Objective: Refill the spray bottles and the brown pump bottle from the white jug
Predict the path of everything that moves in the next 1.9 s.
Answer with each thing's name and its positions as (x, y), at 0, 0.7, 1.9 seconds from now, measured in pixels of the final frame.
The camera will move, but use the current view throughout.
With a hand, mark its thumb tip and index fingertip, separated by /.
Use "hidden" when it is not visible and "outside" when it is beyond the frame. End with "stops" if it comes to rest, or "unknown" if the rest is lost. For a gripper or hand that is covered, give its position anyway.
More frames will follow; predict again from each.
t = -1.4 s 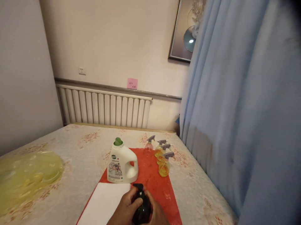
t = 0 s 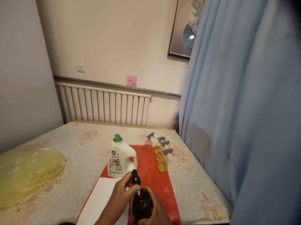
black pump head with tube: (136, 179) (134, 174) (121, 173)
left hand: (138, 184)/(137, 183) (136, 177)/(136, 169) (124, 172)/(122, 167)
right hand: (142, 224)/(143, 188) (141, 223)/(145, 187) (141, 215)/(146, 184)

